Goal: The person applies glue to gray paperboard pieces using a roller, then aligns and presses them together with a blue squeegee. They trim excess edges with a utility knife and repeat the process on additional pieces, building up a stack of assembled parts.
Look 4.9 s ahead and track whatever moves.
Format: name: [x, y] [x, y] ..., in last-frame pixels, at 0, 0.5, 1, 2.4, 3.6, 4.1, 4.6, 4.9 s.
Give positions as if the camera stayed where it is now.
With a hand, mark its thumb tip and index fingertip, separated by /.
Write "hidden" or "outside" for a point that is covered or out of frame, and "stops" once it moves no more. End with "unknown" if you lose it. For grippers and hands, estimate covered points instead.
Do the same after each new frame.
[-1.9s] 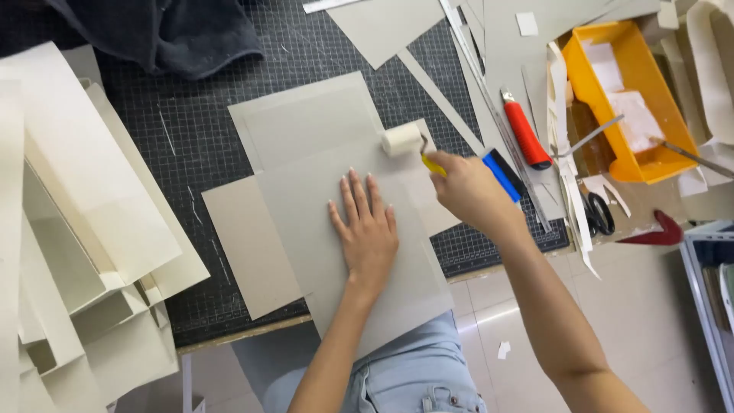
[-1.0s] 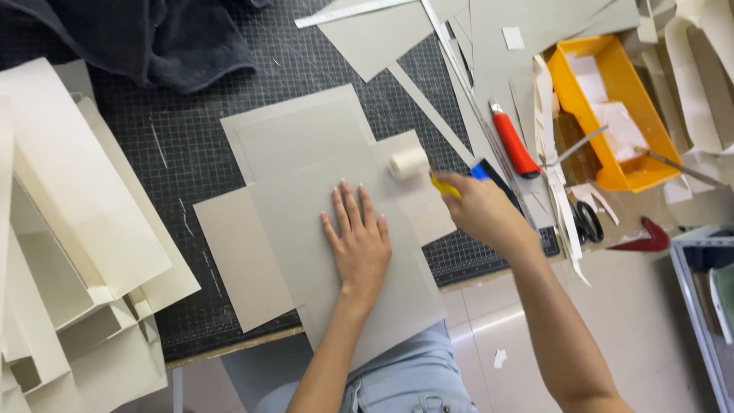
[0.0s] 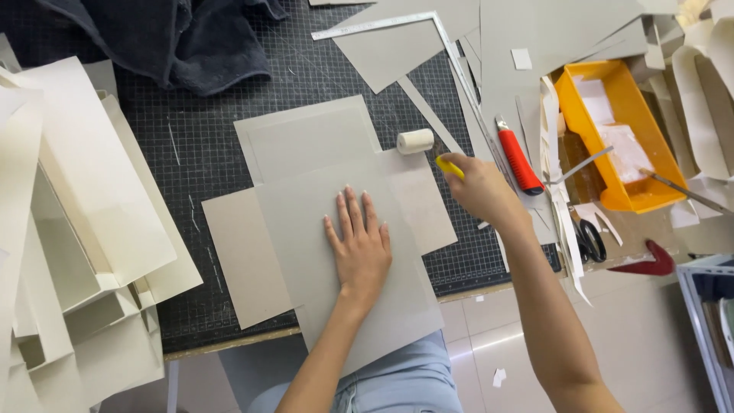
glue roller with yellow handle: [435, 155] [458, 221] [475, 258] [452, 267] [436, 232] [436, 227] [421, 184] [444, 250]
right hand: [447, 181]/[439, 160] [474, 255]/[461, 230] [494, 297]/[481, 270] [464, 308]/[453, 279] [449, 269]/[437, 243] [452, 257]/[441, 236] [430, 202]/[423, 189] [463, 289]/[448, 260]

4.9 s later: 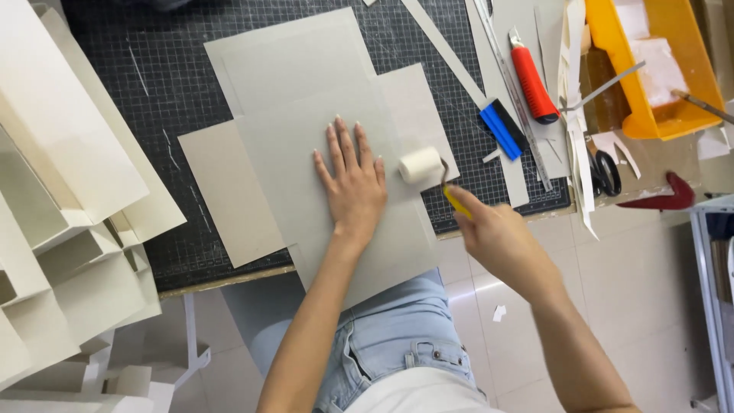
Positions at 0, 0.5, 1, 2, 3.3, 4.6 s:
glue roller with yellow handle: [443, 182] [423, 85] [477, 189] [467, 159] [415, 111] [693, 133]
long gray paper sheet: [533, 25] [533, 25] [533, 25] [533, 25] [533, 25] outside
left hand: [378, 160]/[361, 126] [380, 159]/[360, 127] [379, 160]/[361, 127] [379, 160]/[360, 127] [380, 160]/[360, 127] [348, 172]/[341, 136]
right hand: [462, 223]/[447, 194] [431, 111]/[424, 91] [503, 222]/[487, 198] [483, 191]/[470, 168] [429, 146]/[417, 123] outside

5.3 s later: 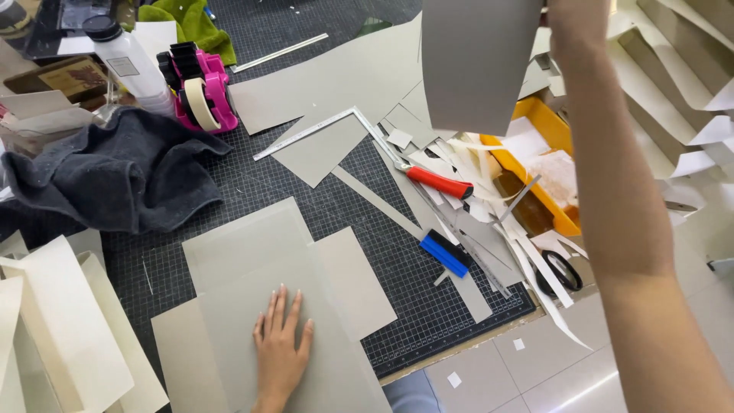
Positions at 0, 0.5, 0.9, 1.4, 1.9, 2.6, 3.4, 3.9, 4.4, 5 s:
cross-shaped gray paperboard: [275, 327] [275, 327] [275, 327] [275, 327] [275, 327] [282, 319] [295, 314] stops
long gray paper sheet: [461, 136] [467, 137] [443, 234] [432, 254] outside [415, 325] [396, 276] [385, 275] [386, 288] [389, 375]
left hand: [309, 323]/[299, 293] [398, 311]/[360, 246] [398, 377]/[394, 368] [379, 403]/[373, 396] [342, 347]/[347, 336] outside/[373, 395] [382, 374]/[380, 363] [302, 272]/[299, 253] [296, 263]/[291, 245] [311, 349]/[318, 345]

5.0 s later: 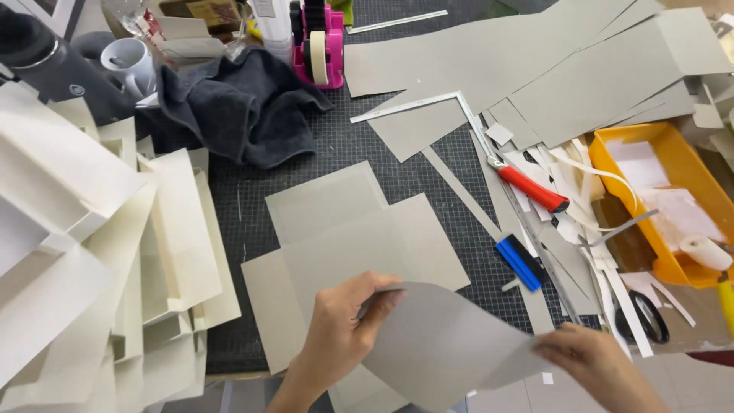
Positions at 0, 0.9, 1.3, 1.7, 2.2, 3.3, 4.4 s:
long gray paper sheet: [447, 342] [403, 142] [421, 167] [422, 190] [417, 190] stops
left hand: [398, 294]/[404, 292] [433, 224]/[425, 222] [420, 208]/[388, 185] [382, 169]/[383, 154] [385, 180]/[380, 156] stops
right hand: [543, 353]/[532, 343] [491, 202]/[521, 184] [494, 256]/[508, 239] [473, 274]/[498, 251] [445, 271]/[475, 252] [439, 271]/[472, 249] [439, 278]/[475, 254]

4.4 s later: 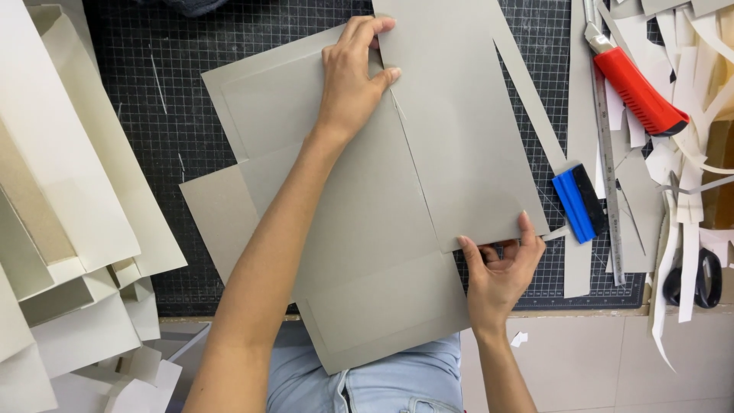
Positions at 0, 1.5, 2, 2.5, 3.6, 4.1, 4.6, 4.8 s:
cross-shaped gray paperboard: [342, 204] [342, 204] [342, 204] [342, 204] [348, 204] [343, 210] [356, 192] [364, 221]
long gray paper sheet: [456, 115] [459, 118] [464, 114] [467, 113] [470, 111] [462, 122] [463, 151] [460, 159]
left hand: [399, 77]/[395, 28] [399, 75]/[394, 24] [398, 74]/[396, 25] [400, 81]/[405, 59] [236, 301]/[238, 259] [327, 335]/[326, 330] [348, 349]/[350, 362] [362, 352]/[332, 411]
right hand: [464, 239]/[523, 215] [466, 235]/[524, 211] [466, 234]/[522, 213] [486, 256]/[446, 212] [448, 177]/[429, 146] [434, 184]/[418, 151] [389, 206]/[391, 165] [384, 218]/[385, 179]

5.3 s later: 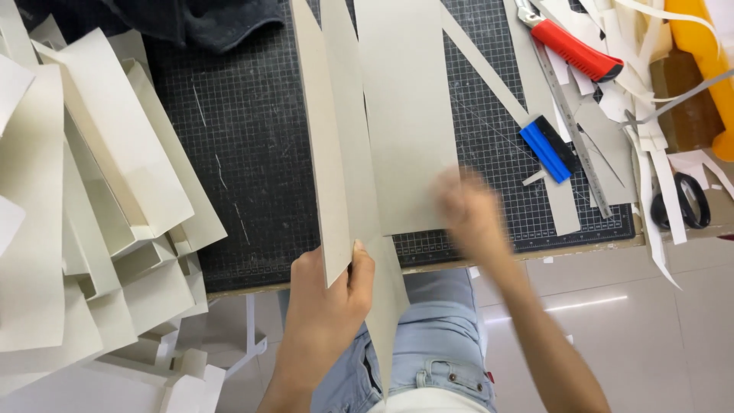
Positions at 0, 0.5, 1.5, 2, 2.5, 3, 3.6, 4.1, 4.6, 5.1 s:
cross-shaped gray paperboard: [356, 161] [357, 164] [351, 164] [347, 174] [348, 166] [355, 168] [317, 155] [309, 183] stops
blue squeegee: [548, 149] [448, 195] [412, 162] [403, 133] [407, 134] [416, 200] [436, 189] [424, 121] [442, 122] [454, 235]
left hand: [359, 248]/[337, 279] [356, 248]/[352, 264] [350, 249]/[338, 278] [350, 253]/[344, 261] [348, 257]/[329, 285] [350, 251]/[342, 274] [294, 250]/[286, 223] [387, 183]/[369, 149] [410, 170]/[386, 123] [408, 169]/[386, 121]
right hand: [452, 198]/[437, 191] [432, 200]/[411, 200] [403, 183]/[377, 165] [396, 148]/[370, 130] [394, 148]/[371, 132] [408, 210]/[379, 195] [434, 193]/[442, 172] [419, 130]/[430, 104] [435, 132]/[453, 104] [450, 240]/[454, 212]

